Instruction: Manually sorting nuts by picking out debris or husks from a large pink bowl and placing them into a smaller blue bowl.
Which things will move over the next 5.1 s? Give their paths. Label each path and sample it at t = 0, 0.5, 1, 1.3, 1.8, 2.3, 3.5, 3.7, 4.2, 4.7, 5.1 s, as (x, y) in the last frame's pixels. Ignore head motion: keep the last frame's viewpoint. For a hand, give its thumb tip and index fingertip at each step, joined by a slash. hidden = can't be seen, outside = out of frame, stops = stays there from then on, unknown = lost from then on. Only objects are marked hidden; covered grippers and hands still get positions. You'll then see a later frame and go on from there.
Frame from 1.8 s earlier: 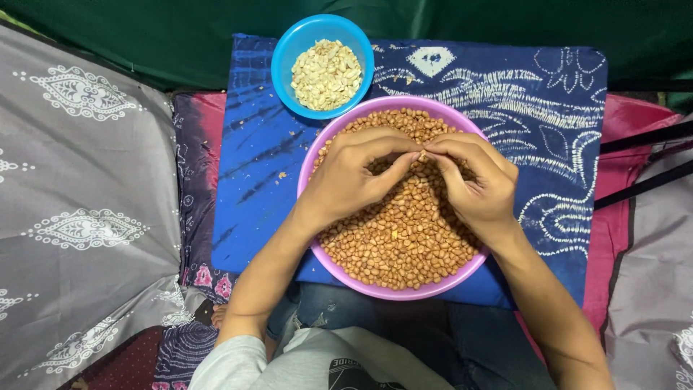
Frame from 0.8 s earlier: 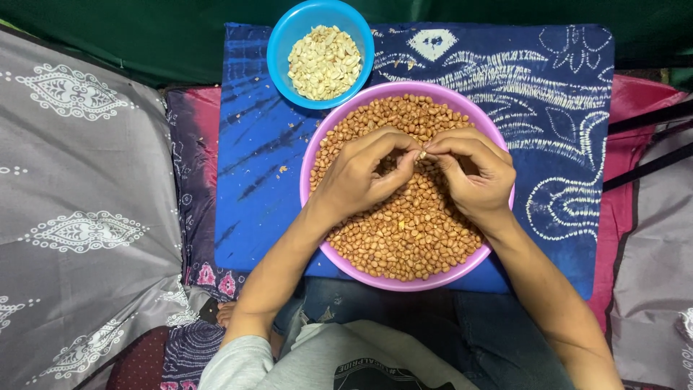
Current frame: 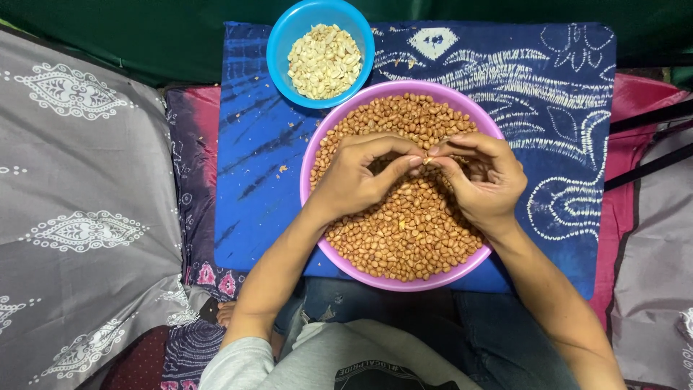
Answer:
left hand: (411, 160)/(424, 157) (408, 158)/(418, 157) (415, 163)/(427, 157) (411, 161)/(421, 161) (408, 159)/(418, 155) (412, 151)/(421, 143) (415, 156)/(424, 150) (416, 152)/(425, 146) (413, 157)/(423, 153) stops
right hand: (437, 156)/(458, 139) (435, 157)/(455, 146) (433, 155)/(453, 144) (430, 158)/(437, 157) (430, 158)/(433, 156) (425, 161)/(434, 145) (438, 153)/(495, 103) (432, 152)/(492, 100) (430, 158)/(489, 105) (430, 155)/(493, 104) (435, 151)/(494, 112)

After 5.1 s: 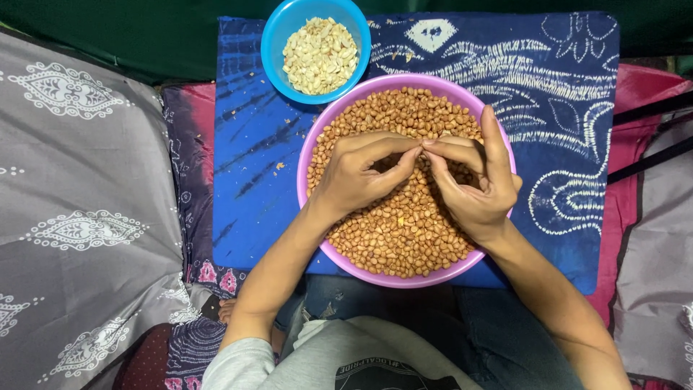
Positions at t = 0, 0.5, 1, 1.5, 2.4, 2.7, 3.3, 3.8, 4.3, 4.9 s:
peanut: hidden hidden hidden hidden hidden hidden (398, 147) (416, 138) (411, 141) (411, 144)
left hand: (411, 152)/(420, 148) (412, 154)/(421, 149) (408, 149)/(421, 148) (408, 146)/(419, 142) (399, 142)/(404, 137) (378, 134)/(362, 147) (388, 151)/(398, 140) (402, 143)/(412, 136) (401, 148)/(407, 139) (401, 149)/(408, 144)
right hand: (432, 147)/(492, 106) (431, 152)/(493, 108) (432, 149)/(490, 106) (433, 151)/(485, 99) (429, 146)/(439, 121) (391, 180)/(385, 166) (407, 151)/(404, 143) (410, 151)/(416, 138) (416, 143)/(417, 141) (423, 143)/(417, 141)

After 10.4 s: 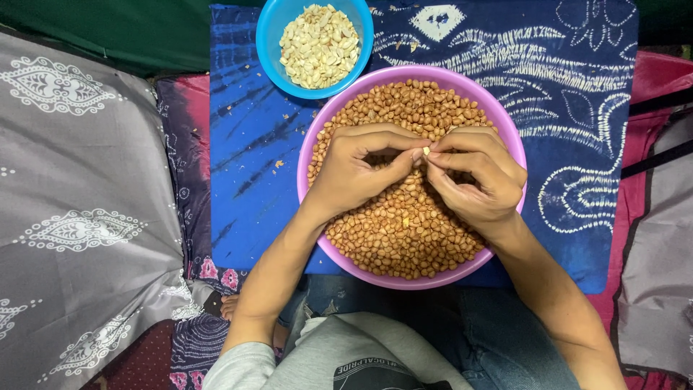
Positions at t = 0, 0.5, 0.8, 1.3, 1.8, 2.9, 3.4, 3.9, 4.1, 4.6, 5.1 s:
left hand: (413, 155)/(424, 149) (413, 158)/(422, 149) (412, 160)/(422, 151) (410, 161)/(422, 149) (410, 163)/(422, 149) (408, 161)/(420, 149) (391, 125)/(400, 119) (381, 137)/(375, 153) (389, 171)/(400, 145) (366, 168)/(387, 160) (355, 159)/(361, 154)
right hand: (427, 151)/(434, 158) (422, 155)/(428, 164) (423, 154)/(429, 164) (423, 154)/(431, 165) (425, 152)/(431, 163) (423, 152)/(430, 159) (419, 157)/(412, 154) (402, 173)/(396, 167) (406, 161)/(405, 142) (401, 172)/(393, 151) (384, 162)/(389, 150)

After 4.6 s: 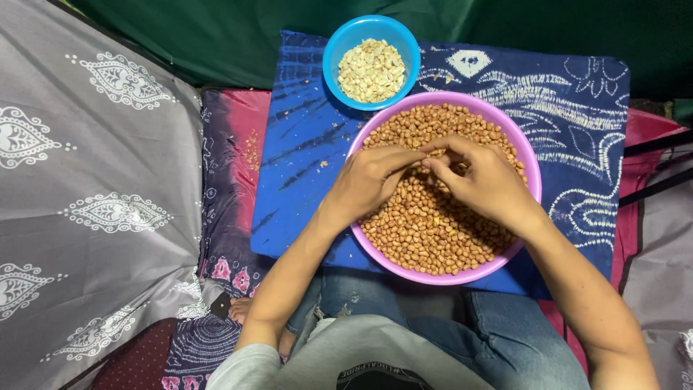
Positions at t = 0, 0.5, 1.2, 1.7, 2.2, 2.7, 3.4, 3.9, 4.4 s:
left hand: (404, 164)/(424, 156) (396, 154)/(400, 152) (402, 137)/(403, 125) (406, 189)/(391, 146) (447, 156)/(421, 118) (407, 115)/(421, 88) (414, 170)/(433, 147) (398, 167)/(405, 136) (431, 126)/(449, 107)
right hand: (434, 168)/(427, 151) (418, 161)/(421, 154) (444, 185)/(426, 179) (428, 222)/(408, 196) (469, 148)/(455, 134) (442, 114)/(427, 102) (459, 184)/(443, 162) (501, 167)/(490, 135) (473, 155)/(454, 139)

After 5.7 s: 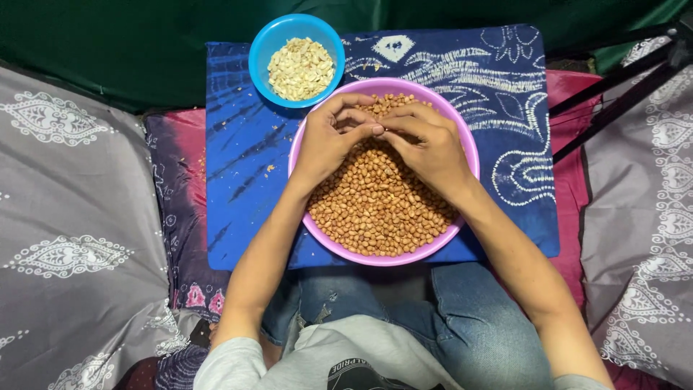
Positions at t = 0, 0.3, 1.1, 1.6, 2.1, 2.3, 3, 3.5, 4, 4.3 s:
left hand: (383, 129)/(373, 97) (383, 126)/(379, 107) (391, 131)/(386, 114) (384, 127)/(383, 117) (383, 125)/(384, 117) (384, 128)/(386, 117) (387, 134)/(389, 123) (388, 123)/(391, 113) (387, 131)/(394, 119) (386, 131)/(388, 125)
right hand: (383, 133)/(380, 124) (385, 132)/(381, 127) (388, 128)/(385, 123) (387, 127)/(387, 121) (385, 127)/(385, 123) (385, 129)/(387, 124) (390, 137)/(397, 132) (396, 129)/(402, 117) (391, 130)/(393, 120) (391, 131)/(391, 124)

